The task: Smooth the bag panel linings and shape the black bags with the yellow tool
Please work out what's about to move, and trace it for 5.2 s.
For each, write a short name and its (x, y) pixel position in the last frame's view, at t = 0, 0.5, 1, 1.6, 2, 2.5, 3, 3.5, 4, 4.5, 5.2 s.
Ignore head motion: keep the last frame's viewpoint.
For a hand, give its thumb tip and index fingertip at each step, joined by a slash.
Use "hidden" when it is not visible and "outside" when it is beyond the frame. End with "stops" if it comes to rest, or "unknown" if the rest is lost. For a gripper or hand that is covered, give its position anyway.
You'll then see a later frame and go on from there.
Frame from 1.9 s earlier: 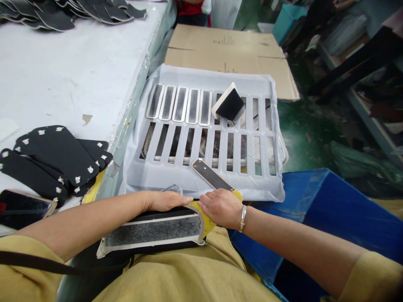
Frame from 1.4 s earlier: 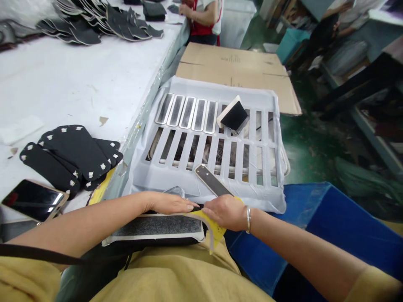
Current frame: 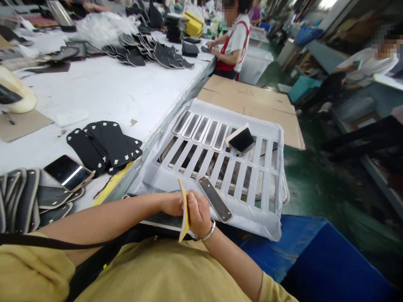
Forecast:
yellow forked plastic tool: (185, 214) (202, 195) (224, 197) (227, 247) (209, 235) (208, 236) (208, 235) (206, 237) (206, 236) stops
black bag with grey, cream-edged panel: (161, 222) (157, 219) (157, 216) (157, 218) (157, 218) (157, 219) (157, 217) stops
left hand: (192, 214)/(190, 218) (168, 218)/(177, 207) (187, 244)/(192, 204) (191, 234)/(193, 205) (187, 231)/(197, 199) (187, 229)/(199, 203) (185, 228)/(198, 203) (187, 227)/(199, 206) (186, 228)/(198, 204) (186, 247)/(199, 210) (187, 244)/(199, 209)
right hand: (191, 192)/(183, 206) (206, 181)/(194, 190) (222, 185)/(213, 189) (225, 247)/(221, 239) (211, 239)/(214, 237) (209, 239)/(212, 238) (210, 240)/(214, 238) (204, 239)/(209, 239) (204, 238)/(208, 239) (203, 238)/(206, 238) (204, 235)/(206, 236)

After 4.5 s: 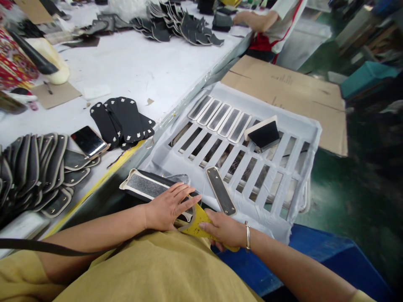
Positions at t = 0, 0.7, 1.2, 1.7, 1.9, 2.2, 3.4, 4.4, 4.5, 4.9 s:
left hand: (182, 229)/(201, 198) (183, 227)/(201, 197) (186, 207)/(202, 194) (184, 203)/(201, 195) (183, 204)/(200, 197) (183, 202)/(200, 195) (187, 215)/(187, 217) (184, 211)/(193, 207) (183, 210)/(198, 197) (180, 231)/(201, 192)
right hand: (199, 225)/(203, 226) (201, 222)/(204, 224) (199, 222)/(203, 225) (196, 226)/(196, 226) (196, 227)/(195, 225) (197, 224)/(195, 221) (196, 227)/(194, 221) stops

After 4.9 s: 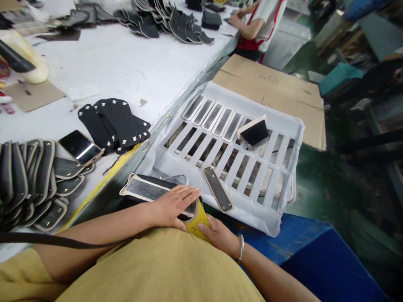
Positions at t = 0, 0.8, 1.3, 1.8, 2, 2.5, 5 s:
yellow forked plastic tool: (200, 223) (239, 218) (229, 209) (217, 197) (219, 215) hidden hidden
left hand: (184, 232)/(202, 193) (186, 226)/(196, 191) (186, 222)/(195, 196) (185, 226)/(195, 196) (183, 228)/(193, 196) (183, 224)/(191, 199) (184, 233)/(189, 193)
right hand: (198, 224)/(195, 223) (243, 211)/(236, 205) (225, 200)/(219, 199) (210, 190)/(206, 190) (210, 205)/(206, 202) unknown

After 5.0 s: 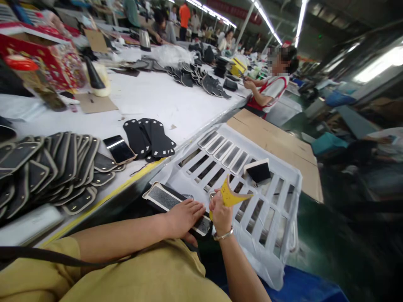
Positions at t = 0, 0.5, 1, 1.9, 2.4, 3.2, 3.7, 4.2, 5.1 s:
yellow forked plastic tool: hidden (185, 180) (176, 191) (169, 185) (164, 182) (167, 189) (173, 195) (176, 200) (159, 171)
black bag with grey, cream-edged panel: (176, 211) (174, 209) (173, 210) (171, 204) (170, 201) (171, 200) (170, 209) (166, 212) (163, 205)
left hand: (197, 247)/(205, 209) (147, 175)/(161, 180) (143, 174)/(160, 181) (141, 172)/(161, 179) (143, 172)/(159, 177) (151, 176)/(161, 180) (154, 180)/(161, 182) (146, 186)/(157, 183) (148, 184)/(157, 180)

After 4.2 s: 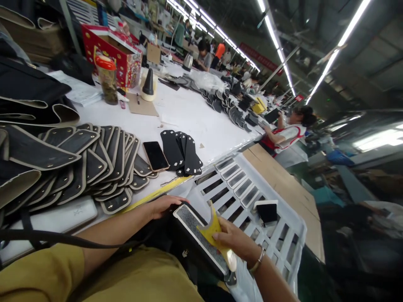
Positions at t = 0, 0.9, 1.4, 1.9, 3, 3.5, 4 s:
yellow forked plastic tool: (216, 233) (206, 198) (191, 259) (187, 251) (164, 228) stops
black bag with grey, cream-edged panel: (199, 241) (196, 232) (201, 238) (201, 235) (200, 235) (202, 232) (204, 232)
left hand: (183, 206)/(190, 204) (184, 204)/(190, 200) (169, 211)/(177, 201) (176, 218)/(178, 214) (183, 206)/(181, 211) (171, 189)/(180, 195) (178, 188)/(189, 197)
right hand: (212, 233)/(209, 228) (200, 195)/(196, 195) (191, 244)/(185, 258) (186, 236)/(180, 248) (172, 214)/(159, 221) (174, 214)/(161, 221) (176, 216)/(160, 222)

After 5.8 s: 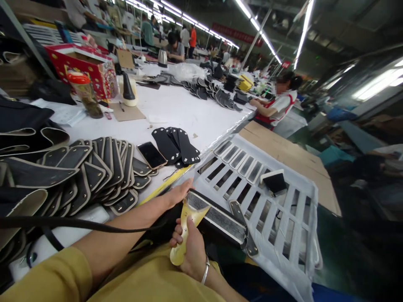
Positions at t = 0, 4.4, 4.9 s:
yellow forked plastic tool: (187, 228) (190, 171) (196, 172)
right hand: (191, 214)/(182, 222) (183, 168)/(182, 172) (187, 169)/(187, 174)

